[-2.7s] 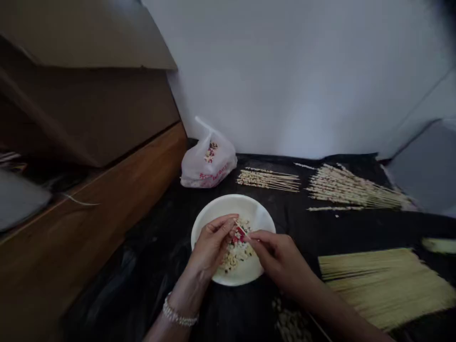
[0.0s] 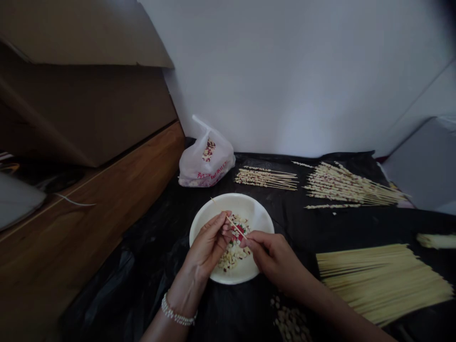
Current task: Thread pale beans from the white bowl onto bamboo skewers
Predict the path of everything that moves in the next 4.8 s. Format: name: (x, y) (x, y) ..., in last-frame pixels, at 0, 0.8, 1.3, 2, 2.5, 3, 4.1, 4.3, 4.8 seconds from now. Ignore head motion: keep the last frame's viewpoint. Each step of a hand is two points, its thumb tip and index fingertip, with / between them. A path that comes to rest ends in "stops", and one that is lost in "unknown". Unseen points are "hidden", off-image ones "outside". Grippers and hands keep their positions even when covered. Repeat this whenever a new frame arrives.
bamboo skewer: (271, 266) (257, 236) (242, 251) (253, 233) (265, 235) (243, 270) stops
left hand: (226, 214)/(229, 212) (229, 213)/(241, 213) (223, 215)/(248, 213) (249, 234)/(246, 230) (218, 216)/(219, 209) (219, 215)/(219, 207) (216, 214)/(214, 206) stops
right hand: (247, 241)/(250, 262) (253, 233)/(255, 251) (243, 254)/(231, 245) (253, 237)/(244, 237) (254, 228)/(247, 243) (230, 265)/(228, 279) (227, 269)/(223, 279) (228, 266)/(223, 277) (228, 264)/(220, 276)

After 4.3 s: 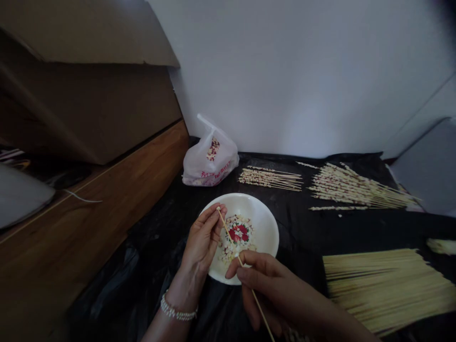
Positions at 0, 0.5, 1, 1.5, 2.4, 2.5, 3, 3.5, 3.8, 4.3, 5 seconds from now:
bamboo skewer: (244, 272) (245, 272) (240, 283) (251, 255) (279, 228) (279, 228) (281, 230) (282, 230) (281, 230) (281, 231) (284, 213)
left hand: (219, 213)/(218, 205) (220, 215)/(218, 208) (197, 207)/(219, 198) (217, 213)/(233, 210) (234, 220)/(238, 211) (233, 218)/(237, 211) (230, 214)/(232, 209) (259, 220)/(254, 224) (274, 246)/(265, 252) (280, 254)/(266, 263) (240, 203)/(236, 208)
right hand: (232, 265)/(226, 276) (232, 264)/(224, 275) (227, 276)/(222, 287) (240, 253)/(239, 263) (272, 223)/(270, 224) (273, 223)/(272, 225) (272, 223)/(270, 218) (271, 222)/(269, 218) (272, 222)/(269, 219) (273, 220)/(270, 212) (280, 212)/(275, 205)

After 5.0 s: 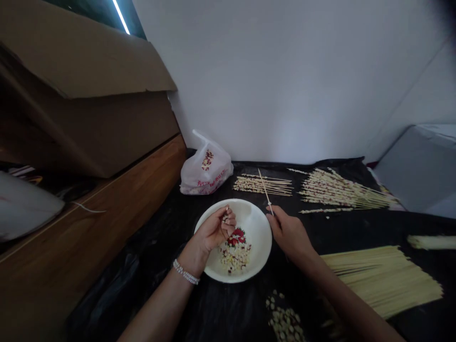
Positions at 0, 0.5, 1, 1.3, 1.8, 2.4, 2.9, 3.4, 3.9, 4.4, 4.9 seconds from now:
bamboo skewer: (274, 217) (265, 247) (259, 262) (255, 263) stops
handful of pale beans: (227, 218) (225, 220) (224, 223) stops
left hand: (233, 208)/(228, 213) (233, 216)/(235, 203) (231, 211)/(231, 207) (226, 211)/(226, 204) (228, 213)/(227, 205) stops
right hand: (269, 216)/(266, 210) (254, 238)/(244, 241) (254, 263)/(244, 270) (251, 265)/(242, 276) (250, 264)/(241, 273) (250, 263)/(240, 272) (249, 263)/(239, 272) (249, 263)/(239, 273) (249, 263)/(238, 273) (248, 260)/(238, 270) (246, 260)/(237, 269)

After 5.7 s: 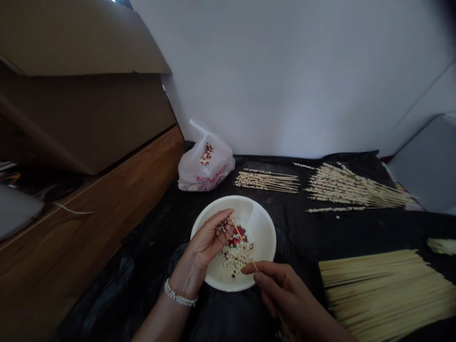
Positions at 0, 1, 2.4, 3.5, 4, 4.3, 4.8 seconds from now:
bamboo skewer: (259, 274) (263, 262) (261, 273) (256, 279) stops
handful of pale beans: (222, 228) (236, 240) (224, 229) (220, 229) stops
left hand: (232, 214)/(231, 210) (248, 228)/(250, 227) (227, 213)/(228, 210) stops
right hand: (251, 271)/(241, 276) (258, 261)/(249, 270) (255, 270)/(248, 281) (250, 279)/(244, 292) (251, 280)/(244, 294) (249, 276)/(244, 290) (248, 276)/(243, 290)

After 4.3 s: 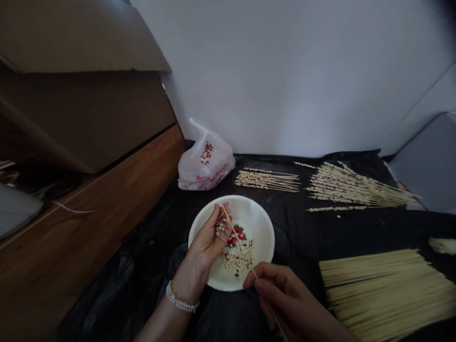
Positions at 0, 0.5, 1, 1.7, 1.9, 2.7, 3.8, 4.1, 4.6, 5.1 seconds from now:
bamboo skewer: (255, 276) (255, 276) (257, 274) (261, 265) (262, 264) (261, 264) (258, 273) (254, 278) stops
handful of pale beans: (220, 228) (220, 228) (226, 231) (237, 242) (235, 239) (224, 228) (222, 229) stops
right hand: (249, 275)/(244, 290) (248, 275)/(243, 289) (251, 269)/(244, 283) (256, 263)/(247, 270) (258, 263)/(248, 269) (257, 263)/(248, 269) (252, 270)/(244, 283) (248, 276)/(241, 291) stops

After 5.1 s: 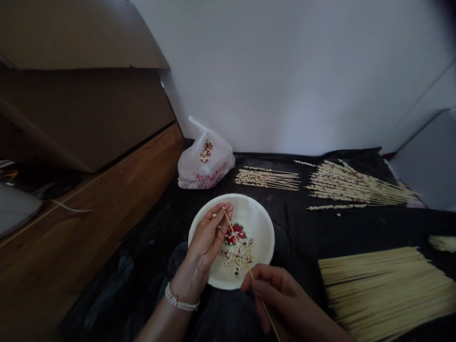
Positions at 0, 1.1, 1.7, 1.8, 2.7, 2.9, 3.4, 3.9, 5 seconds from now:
bamboo skewer: (253, 278) (253, 275) (254, 274) (254, 273) (261, 262) (261, 264) (258, 268) (254, 276) (254, 277)
handful of pale beans: (219, 227) hidden (220, 226) (221, 226) (235, 235) (226, 230) (222, 229) stops
right hand: (247, 277)/(242, 292) (247, 273)/(243, 287) (247, 273)/(243, 286) (248, 272)/(243, 284) (257, 262)/(247, 269) (256, 262)/(246, 270) (253, 269)/(244, 277) (248, 273)/(242, 287) (249, 273)/(241, 288)

